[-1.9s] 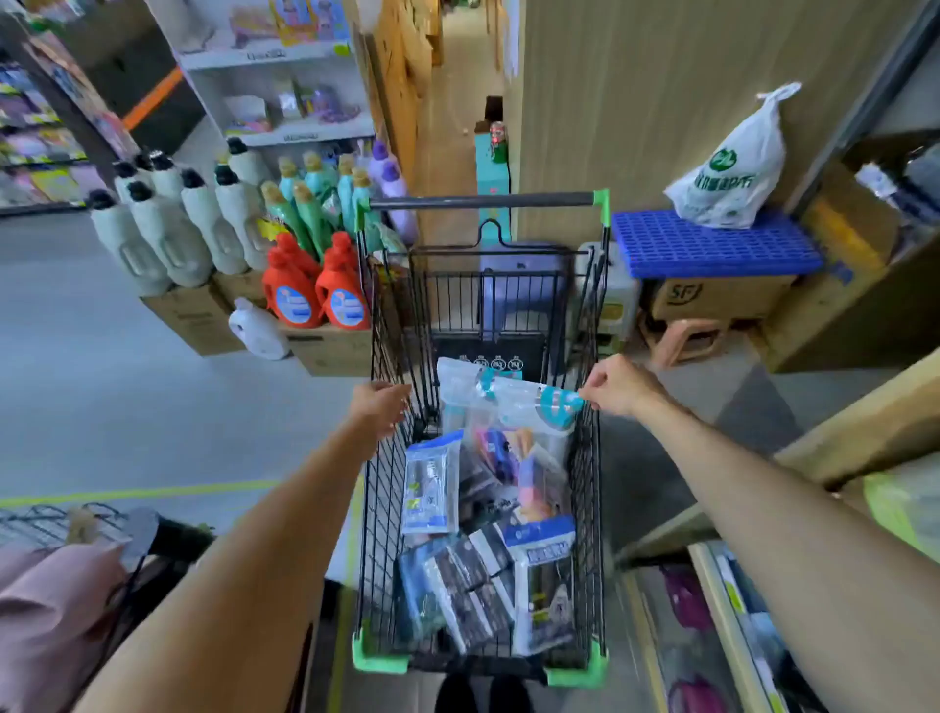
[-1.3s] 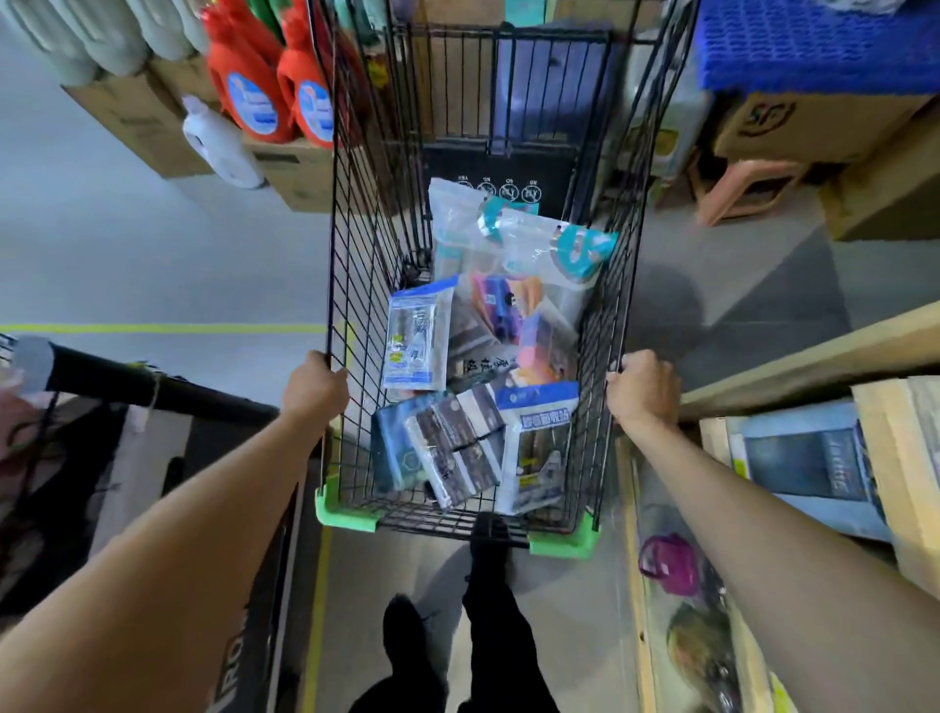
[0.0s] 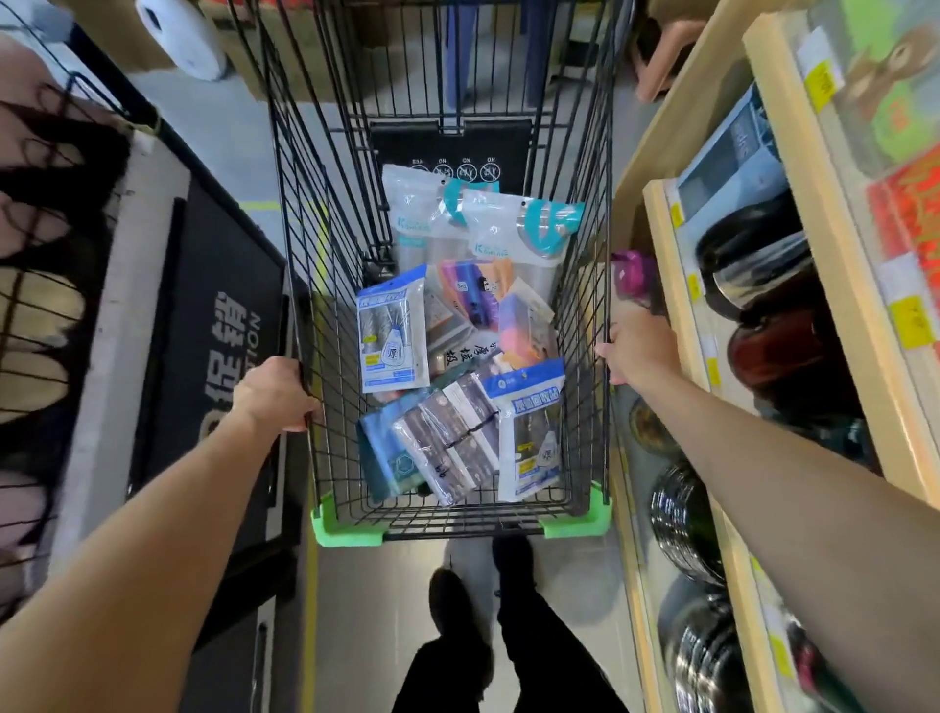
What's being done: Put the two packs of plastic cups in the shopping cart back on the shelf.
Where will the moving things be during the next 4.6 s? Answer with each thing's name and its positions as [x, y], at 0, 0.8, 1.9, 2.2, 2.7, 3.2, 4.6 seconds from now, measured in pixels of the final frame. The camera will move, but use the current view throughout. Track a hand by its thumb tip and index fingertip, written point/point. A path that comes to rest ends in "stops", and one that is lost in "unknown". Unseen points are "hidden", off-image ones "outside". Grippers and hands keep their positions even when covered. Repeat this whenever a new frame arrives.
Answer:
black wire shopping cart with green corners: [455, 265] [455, 553] [476, 568] stops
clear and teal pack of plastic cups: [426, 218] [426, 218] [425, 440] [436, 460] [476, 447] [451, 414] outside
clear and teal pack of plastic cups: [514, 247] [514, 247] [525, 494] [504, 513] [569, 591] [638, 650] outside
left hand: [316, 405]/[298, 396] outside/[273, 705] [425, 501]/[398, 465] [433, 516]/[406, 488] [477, 500]/[443, 470] [467, 507]/[432, 478] outside
right hand: [596, 345]/[612, 348] [624, 638]/[641, 642] [520, 523]/[571, 484] [523, 533]/[547, 512] [563, 584]/[601, 577] [640, 646]/[695, 634] outside

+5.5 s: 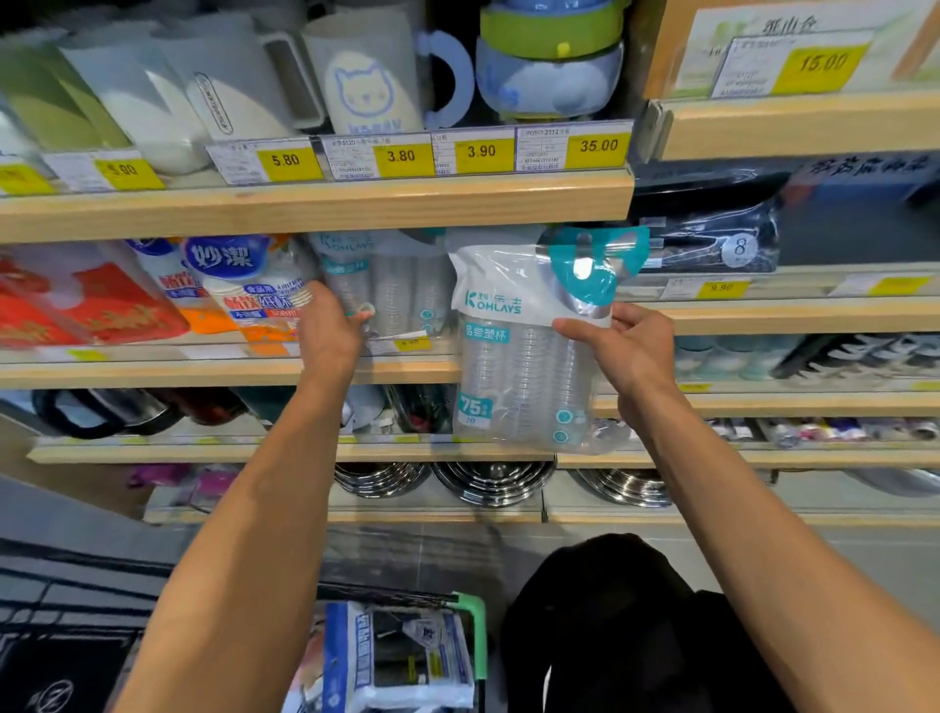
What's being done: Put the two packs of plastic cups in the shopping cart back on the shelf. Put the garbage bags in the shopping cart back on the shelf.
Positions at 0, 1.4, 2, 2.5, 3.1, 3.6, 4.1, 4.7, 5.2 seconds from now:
black wire shopping cart with green corners: [191, 662] [191, 662] [191, 662] [191, 662] outside outside outside outside outside
clear and teal pack of plastic cups: [385, 279] [375, 296] stops
clear and teal pack of plastic cups: [532, 338] [523, 278] [513, 280] [520, 285] stops
left hand: [371, 309]/[330, 298] [490, 277]/[453, 299] [491, 294]/[454, 325] [416, 392]/[419, 408] outside outside outside outside outside
right hand: [553, 322]/[575, 312] [563, 293]/[581, 256] [550, 286]/[577, 283] [457, 376]/[447, 381] [411, 613]/[393, 598] [458, 605]/[469, 599] [636, 611]/[647, 601] [914, 657]/[899, 633] outside

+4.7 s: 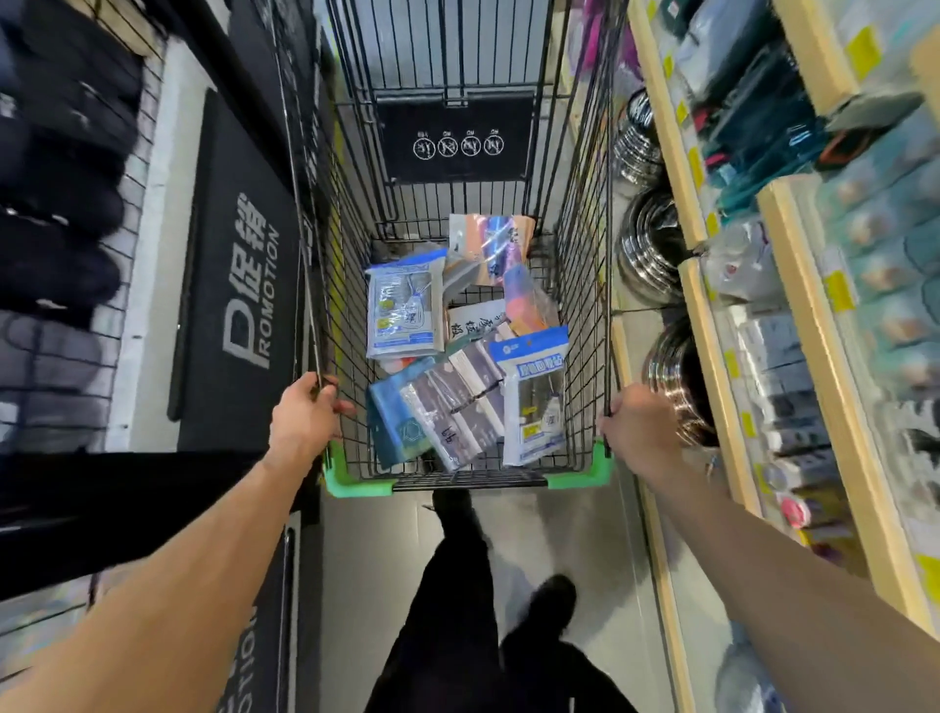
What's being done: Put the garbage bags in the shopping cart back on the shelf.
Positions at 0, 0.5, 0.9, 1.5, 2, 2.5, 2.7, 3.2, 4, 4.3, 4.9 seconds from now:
black wire shopping cart with green corners: [463, 250] [465, 357] stops
long pink and blue pack of garbage bags: [474, 322] [474, 322] [474, 322] [452, 422] [447, 420] [500, 281] [628, 276] outside outside outside outside
left hand: [326, 386]/[337, 386] [337, 489]/[326, 462] [430, 461]/[435, 472] [422, 452]/[403, 431] [429, 445]/[400, 436] [432, 345]/[454, 372] [508, 407]/[510, 404] [777, 454]/[762, 407] outside outside outside
right hand: [600, 421]/[616, 417] [635, 503]/[646, 492] [504, 424]/[511, 449] [492, 423]/[489, 405] [500, 411]/[486, 391] [498, 360]/[506, 345] [584, 383]/[602, 366] [937, 539]/outside outside outside outside

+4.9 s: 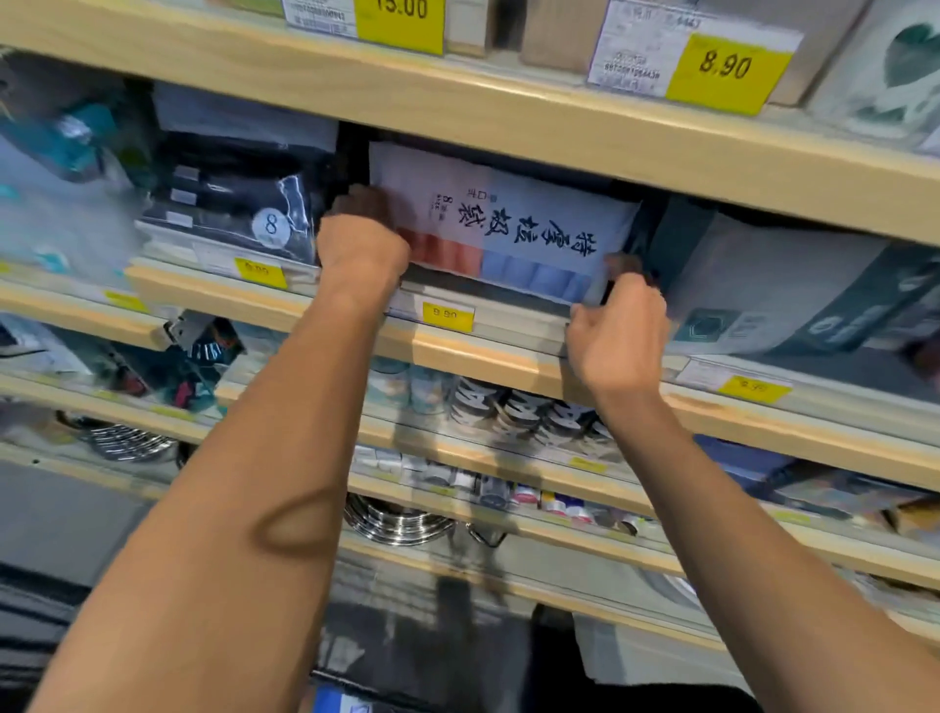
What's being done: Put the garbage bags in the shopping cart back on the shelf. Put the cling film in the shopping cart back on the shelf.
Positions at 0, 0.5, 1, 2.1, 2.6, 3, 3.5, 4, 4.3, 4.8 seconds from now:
long pink and blue pack of garbage bags: [499, 228] [499, 228] [503, 224] [511, 216] [452, 197] stops
left hand: [378, 245]/[358, 211] [398, 196]/[378, 187] [394, 225]/[348, 155] [407, 219]/[410, 197] [63, 541]/[79, 522] outside outside outside outside outside
right hand: [592, 304]/[596, 302] [541, 289]/[531, 297] [524, 279]/[524, 295] [459, 260]/[455, 250] [109, 538]/[112, 548] outside outside outside outside outside

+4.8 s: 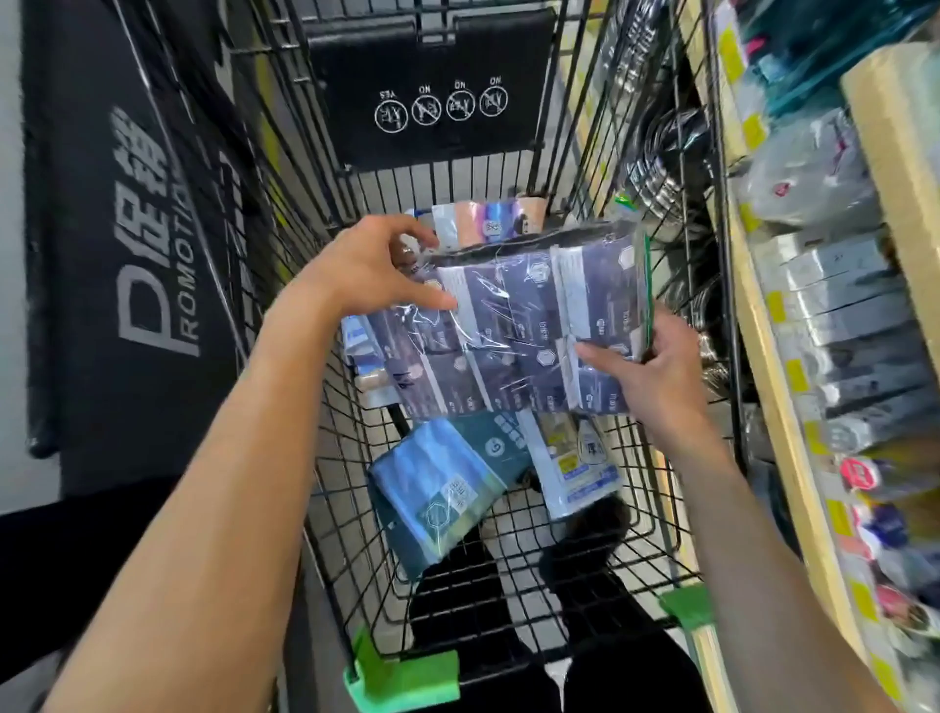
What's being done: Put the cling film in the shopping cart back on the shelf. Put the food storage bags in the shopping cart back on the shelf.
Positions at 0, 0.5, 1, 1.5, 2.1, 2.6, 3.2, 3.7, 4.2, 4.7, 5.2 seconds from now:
gray-purple multipack of bag rolls: [507, 323] [798, 349] hidden hidden outside outside stops
teal and blue pack of garbage bags: [445, 482] [445, 482] [445, 482] [445, 482] [445, 482] [445, 482] [445, 482] [468, 477] [481, 502] [752, 424] outside
left hand: [461, 306]/[440, 251] [629, 274]/[605, 260] outside outside outside outside [468, 447]/[438, 416] [452, 479]/[419, 442] [471, 467]/[453, 466] [646, 444]/[652, 447] outside
right hand: [569, 343]/[598, 308] [874, 430]/[913, 408] unknown

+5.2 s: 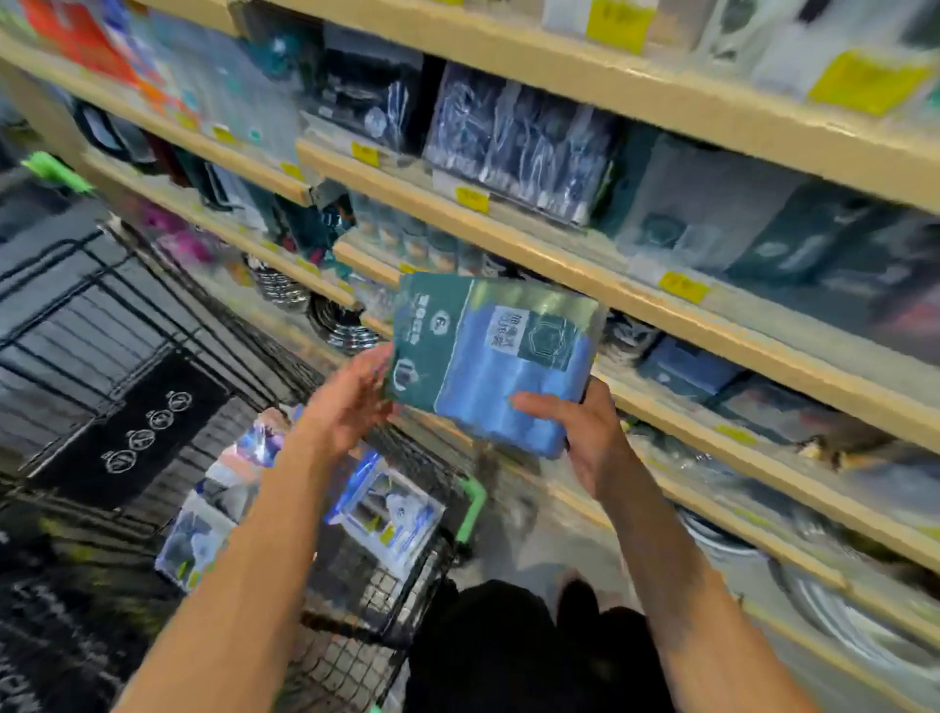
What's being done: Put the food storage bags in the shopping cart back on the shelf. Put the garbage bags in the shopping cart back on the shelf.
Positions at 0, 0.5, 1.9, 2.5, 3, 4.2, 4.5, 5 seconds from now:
black wire shopping cart with green corners: [220, 463] [220, 463] [220, 463] [220, 463] [236, 489] outside outside outside
teal and blue pack of garbage bags: [492, 360] [709, 280] [719, 225] [719, 225] hidden hidden hidden hidden
left hand: [400, 350]/[401, 354] [602, 280]/[603, 237] [614, 214]/[583, 192] [311, 412]/[298, 414] outside outside outside outside
right hand: [509, 406]/[519, 376] [755, 309]/[822, 314] [760, 281]/[806, 293] [365, 395]/[369, 398] [423, 459]/[405, 439] [684, 682]/[694, 682] outside/[734, 702] outside

